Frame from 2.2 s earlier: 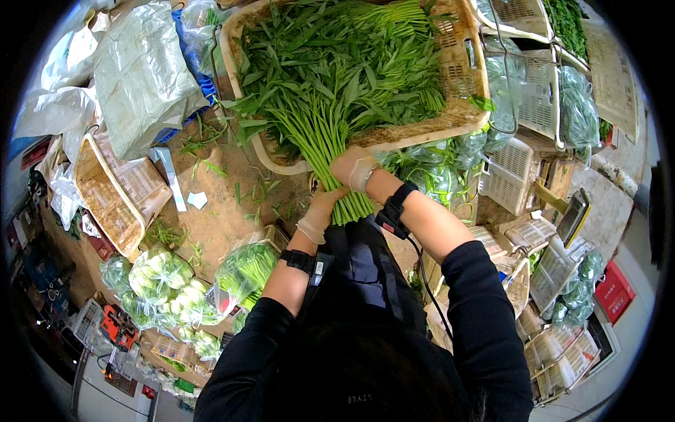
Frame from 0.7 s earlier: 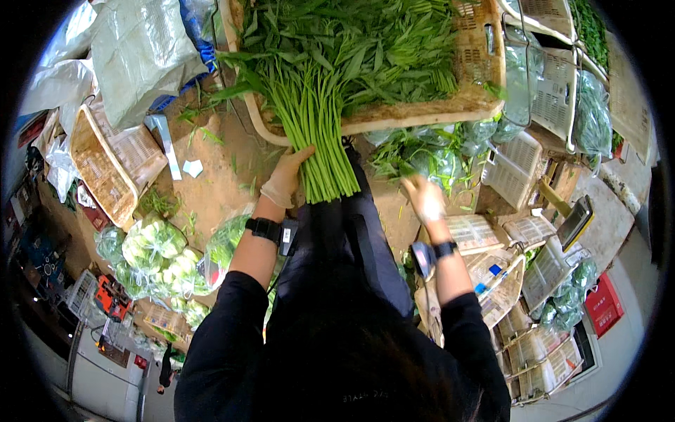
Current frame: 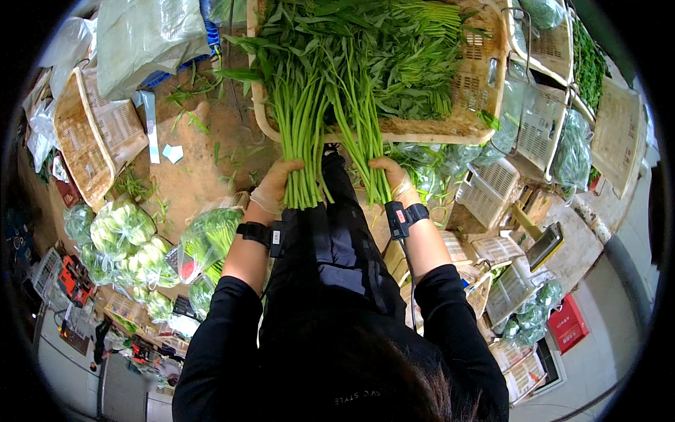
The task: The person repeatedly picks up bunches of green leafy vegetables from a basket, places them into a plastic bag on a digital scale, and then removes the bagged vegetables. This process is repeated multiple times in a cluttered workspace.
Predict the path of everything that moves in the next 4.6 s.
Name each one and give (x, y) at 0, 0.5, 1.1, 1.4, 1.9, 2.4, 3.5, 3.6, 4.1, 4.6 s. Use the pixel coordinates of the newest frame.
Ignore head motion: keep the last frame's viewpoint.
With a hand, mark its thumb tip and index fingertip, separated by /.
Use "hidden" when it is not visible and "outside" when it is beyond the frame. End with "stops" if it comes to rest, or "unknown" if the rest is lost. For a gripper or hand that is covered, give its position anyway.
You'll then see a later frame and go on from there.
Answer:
bunch of water spinach: (359, 129) (336, 116) (462, 126) (506, 127) (210, 174) (189, 348) (236, 297) (241, 287) (243, 269) (241, 266)
bunch of water spinach: (298, 121) (303, 114) (304, 99) (308, 90) hidden hidden hidden hidden hidden hidden
clear plastic bag of greens: (211, 245) (211, 245) (211, 245) (211, 245) (211, 245) (211, 245) (211, 245) (211, 245) (211, 245) (234, 248)
left hand: (302, 163)/(310, 155) (324, 157)/(329, 152) (322, 151)/(326, 145) (307, 152)/(288, 141) (326, 280)/(372, 297) (197, 343)/(184, 334) (245, 301)/(242, 297) (251, 296)/(248, 291) (258, 285)/(250, 279) (248, 273)/(245, 269)
right hand: (372, 160)/(359, 161) (324, 169)/(327, 159) (468, 175)/(459, 166) (512, 203)/(497, 183) (389, 310)/(367, 278) (253, 340)/(203, 314) (233, 272)/(222, 274) (237, 266)/(233, 248) (200, 231)/(181, 215) (189, 262)/(190, 258)

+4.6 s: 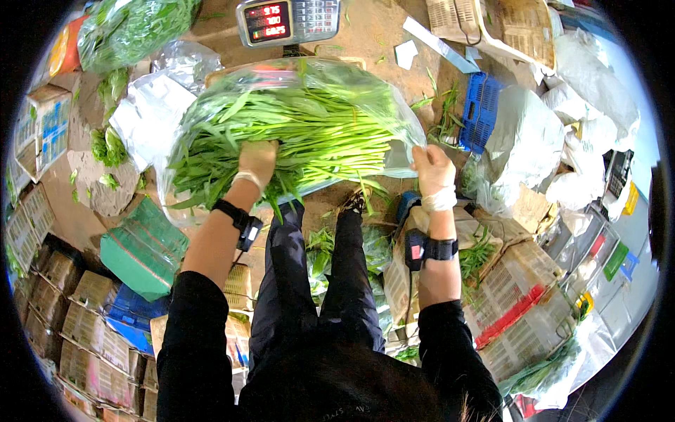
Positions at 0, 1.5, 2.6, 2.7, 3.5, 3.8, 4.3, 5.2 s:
bunch of water spinach: (295, 158) (287, 158) (275, 159) stops
clear plastic bag of greens: (301, 129) (293, 129) (283, 130) (283, 131) (283, 131) (279, 133) (283, 130) (285, 129)
left hand: (262, 153)/(267, 146) (315, 163)/(331, 140) (302, 135)/(289, 109) (302, 136)/(289, 109) (235, 113)/(240, 110) (226, 98)/(225, 85) (201, 92)/(211, 86) (271, 116)/(269, 105)
right hand: (416, 151)/(416, 152) (397, 151)/(397, 143) (311, 92)/(321, 93) (311, 93)/(320, 94) (369, 159)/(362, 163) (283, 94)/(282, 92) (313, 46)/(309, 46) (323, 182)/(337, 175)

